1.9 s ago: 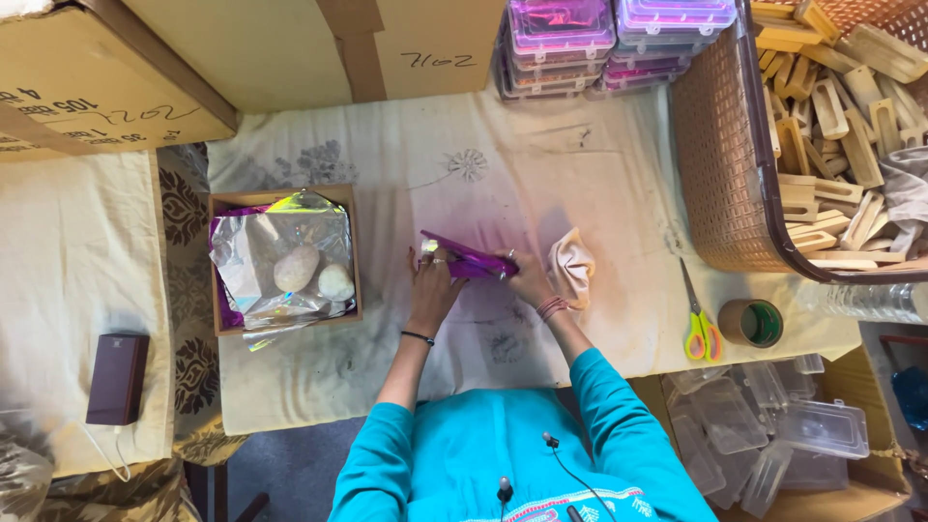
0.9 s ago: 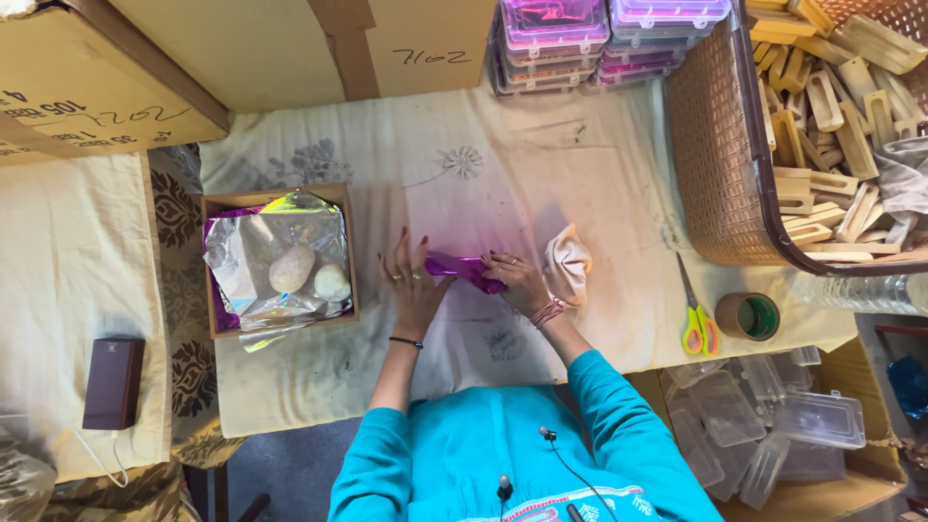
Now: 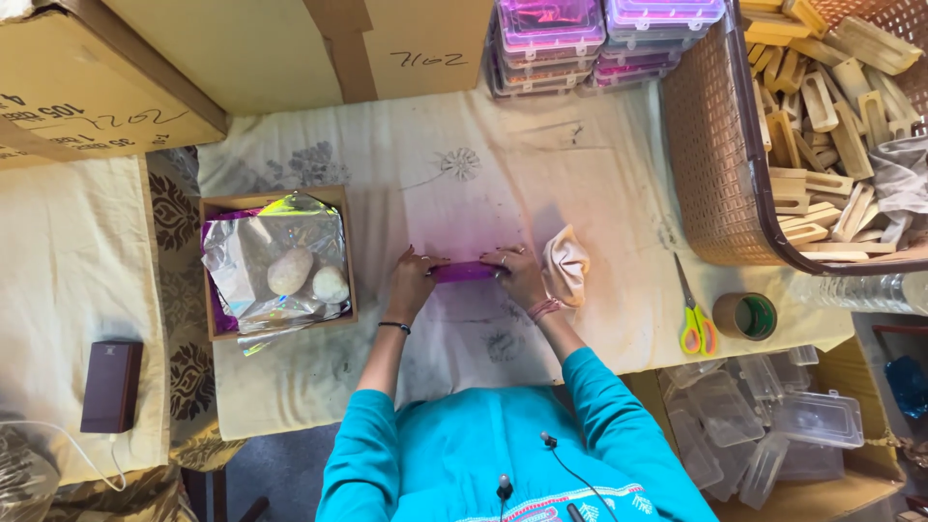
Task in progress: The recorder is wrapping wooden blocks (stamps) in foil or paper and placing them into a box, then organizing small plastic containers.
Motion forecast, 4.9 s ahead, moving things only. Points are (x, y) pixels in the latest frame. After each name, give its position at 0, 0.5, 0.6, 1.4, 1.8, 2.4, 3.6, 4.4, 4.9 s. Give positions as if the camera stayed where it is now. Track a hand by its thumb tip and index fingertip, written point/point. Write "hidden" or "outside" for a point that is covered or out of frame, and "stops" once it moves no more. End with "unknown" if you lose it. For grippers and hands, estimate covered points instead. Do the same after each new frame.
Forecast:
block wrapped in purple foil: (465, 271) (465, 283) (464, 281) (461, 272) (462, 272) (468, 273) (433, 166) stops
left hand: (433, 271)/(447, 262) (440, 287)/(448, 267) (443, 298)/(450, 267) (442, 275)/(446, 268) (446, 289)/(446, 268) (445, 288)/(444, 263) (429, 206)/(388, 171) (480, 325)/(458, 297) (504, 304)/(515, 323)
right hand: (495, 272)/(483, 257) (499, 291)/(482, 269) (501, 289)/(484, 267) (499, 278)/(482, 263) (499, 278)/(482, 262) (490, 267)/(485, 259) (532, 283)/(522, 281) (534, 280)/(527, 275) (797, 177)/(835, 148)

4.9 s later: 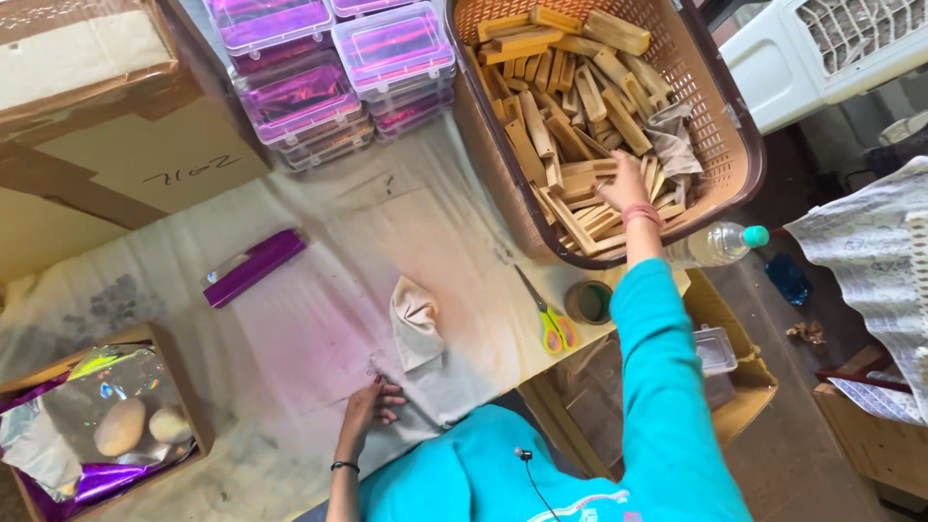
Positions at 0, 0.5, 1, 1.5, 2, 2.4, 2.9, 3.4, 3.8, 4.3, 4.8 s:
slotted wooden block: hidden (601, 181) (603, 183) (334, 335) (255, 361) (299, 367) (267, 368) (303, 376) (305, 366) (304, 362) (284, 345)
slotted wooden block: (587, 170) (601, 165) (614, 180) (316, 349) (260, 455) stops
white wiping cloth: (416, 322) (416, 322) (416, 322) (416, 322) (416, 322) (384, 323) (259, 404) (279, 331) (287, 291) (313, 288) (307, 328)
left hand: (378, 378)/(397, 390) (377, 375)/(398, 384) (372, 378)/(392, 381) (334, 368)/(330, 336) (270, 375)/(268, 368) (308, 393)/(274, 368) (281, 410)/(211, 394) (304, 393)/(306, 370) (299, 397)/(299, 362) (281, 379)/(302, 405) (286, 387)/(297, 365)
right hand: (593, 183)/(613, 150) (582, 201)/(580, 175) (628, 192)/(641, 174) (380, 350)/(388, 329) (384, 374)/(393, 357) (389, 337)/(380, 322) (285, 410)/(269, 416) (290, 340)/(272, 315) (302, 333)/(299, 295) (332, 300)/(315, 295) (307, 358)/(313, 332)

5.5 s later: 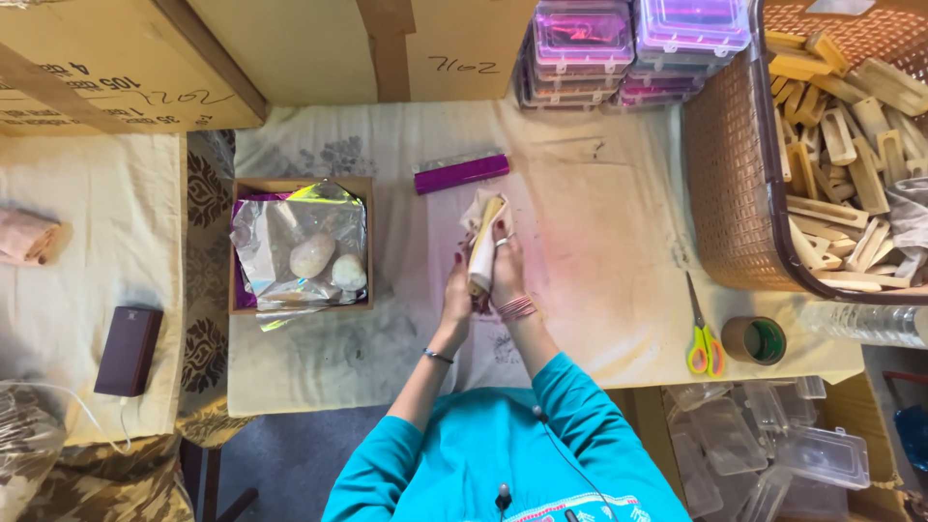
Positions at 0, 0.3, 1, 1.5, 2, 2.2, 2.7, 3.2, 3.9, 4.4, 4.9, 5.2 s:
slotted wooden block: (486, 235) (469, 226) (480, 235) (500, 247) (442, 247) (498, 244) (502, 261) (497, 245) (443, 222) stops
slotted wooden block: (518, 286) (518, 286) (518, 286) (518, 286) (518, 286) (518, 286) (518, 286) (519, 285) (522, 284) (499, 220) (472, 249) (498, 257)
white wiping cloth: (484, 232) (474, 276) (490, 252) (503, 228) (482, 272) (542, 205) (523, 214) (503, 237) (586, 263) (483, 253) (470, 232) (497, 214)
left hand: (456, 259)/(480, 271) (449, 247)/(444, 257) (472, 265)/(465, 257) (466, 262)/(491, 283) (403, 237)/(419, 224) (469, 260)/(481, 266) (501, 280)/(501, 290) (483, 278)/(480, 287) (500, 283)/(516, 258) (467, 254)/(486, 253) (460, 271)/(468, 276) (466, 273)/(484, 287)
right hand: (503, 222)/(482, 222) (472, 272)/(467, 260) (485, 256)/(487, 239) (516, 217)/(499, 216) (481, 268)/(487, 250) (545, 209)/(541, 205) (540, 211)/(514, 211) (512, 233)/(501, 230) (607, 265)/(598, 256) (508, 261)/(514, 231) (465, 254)/(479, 209) (518, 208)/(498, 208)

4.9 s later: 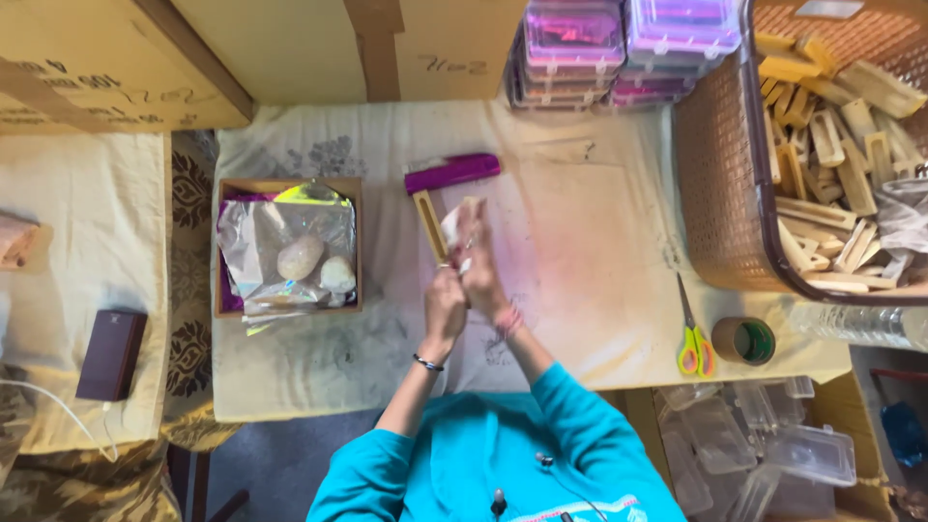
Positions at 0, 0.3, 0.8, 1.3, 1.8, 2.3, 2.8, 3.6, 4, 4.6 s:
slotted wooden block: (432, 228) (432, 228) (432, 228) (432, 228) (432, 228) (432, 228) (432, 228) (432, 228) (432, 228) (428, 202)
slotted wooden block: (461, 249) (487, 258) (474, 262) (437, 287) (434, 269) (458, 268) (465, 271) (458, 236) (466, 239) (440, 208)
white wiping cloth: (458, 232) (486, 214) (466, 227) (443, 259) (435, 261) (431, 291) (441, 273) (477, 258) (490, 262) (568, 253)
left hand: (451, 272)/(459, 277) (457, 274)/(475, 288) (464, 273)/(479, 286) (395, 267)/(461, 261) (382, 284)/(440, 248) (410, 285)/(448, 238) (410, 289)/(452, 251) (475, 289)/(487, 288) (454, 261)/(463, 274) (442, 219)/(418, 206)
right hand: (455, 255)/(469, 209) (508, 208)/(488, 208) (470, 229)/(475, 216) (440, 298)/(441, 252) (436, 286)/(442, 249) (437, 310)/(438, 299) (434, 294)/(433, 267) (475, 259)/(479, 252) (486, 270)/(489, 264) (564, 274)/(594, 256)

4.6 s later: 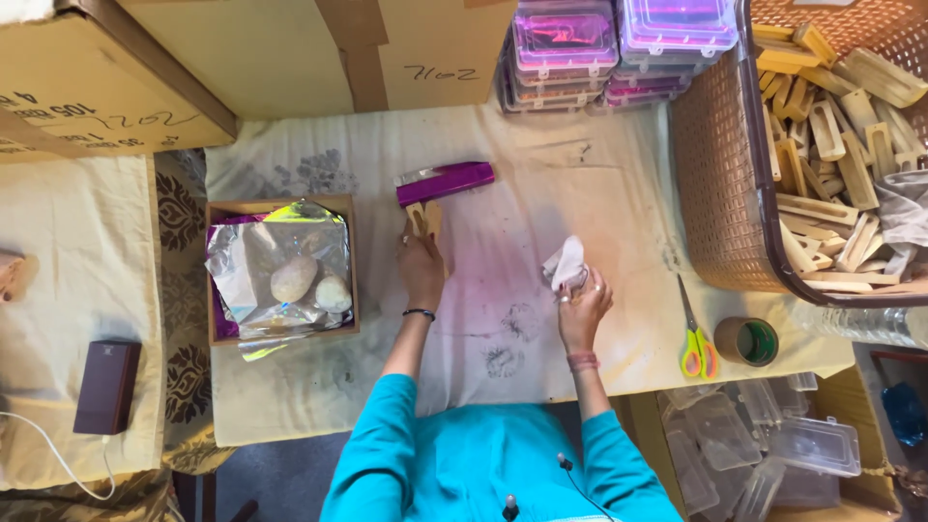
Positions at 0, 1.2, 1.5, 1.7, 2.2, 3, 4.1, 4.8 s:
slotted wooden block: (419, 228) (456, 279) (457, 284) (458, 285) hidden hidden hidden hidden
slotted wooden block: (434, 225) (459, 272) stops
left hand: (436, 235)/(412, 223) (433, 292)/(425, 273) (437, 289)/(433, 267) (438, 289)/(430, 258) (256, 346)/(252, 354) (309, 323)/(305, 345) (299, 313)/(300, 328) (298, 318)/(292, 317)
right hand: (562, 287)/(592, 268) (491, 273)/(476, 252) (497, 284)/(488, 261) (499, 289)/(494, 261) (455, 309)/(454, 286) (323, 321)/(306, 308) (323, 307)/(317, 300) (323, 306)/(323, 300)

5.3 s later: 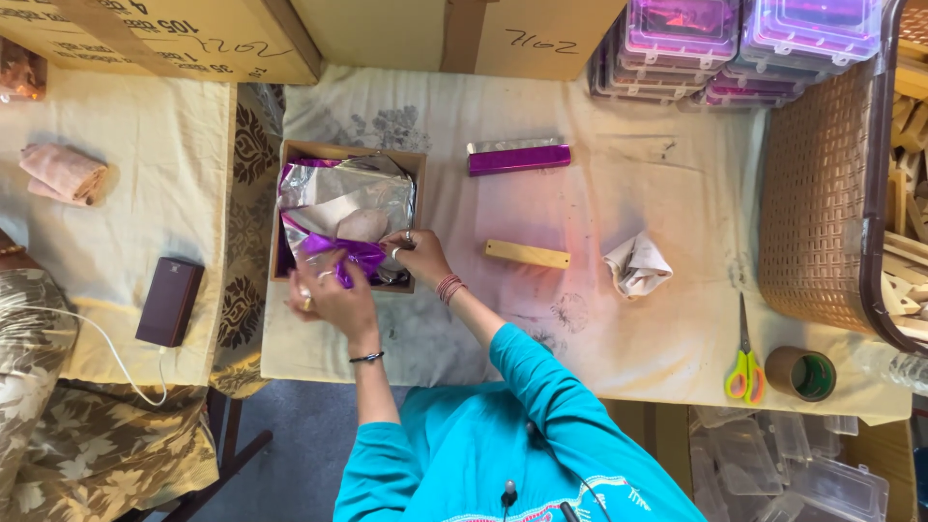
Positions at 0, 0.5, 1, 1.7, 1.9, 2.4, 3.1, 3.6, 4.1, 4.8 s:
purple and silver foil sheet: (342, 252) (321, 249) (322, 234) (316, 244) (312, 249) (346, 264) (530, 328) (518, 339) (538, 324) (546, 293)
pinkish oval stone: (361, 226) (361, 226) (360, 222) (358, 216) (356, 217) (366, 215) (373, 206) (348, 167) stops
left hand: (345, 260)/(335, 260) (344, 259)/(338, 267) (339, 259)/(336, 268) (300, 263)/(312, 267) (299, 268)/(311, 276) (383, 270)/(366, 261) (391, 212)/(348, 189) (367, 172)/(318, 151) (496, 245)/(473, 205) (521, 249)/(527, 246)
right hand: (387, 247)/(382, 243) (381, 264)/(380, 250) (370, 236)/(331, 221) (378, 261)/(350, 206) (381, 263)/(349, 206) (407, 250)/(406, 222) (566, 309)/(560, 302) (552, 316)/(547, 314) (558, 294)/(555, 293) (597, 244)/(590, 245)

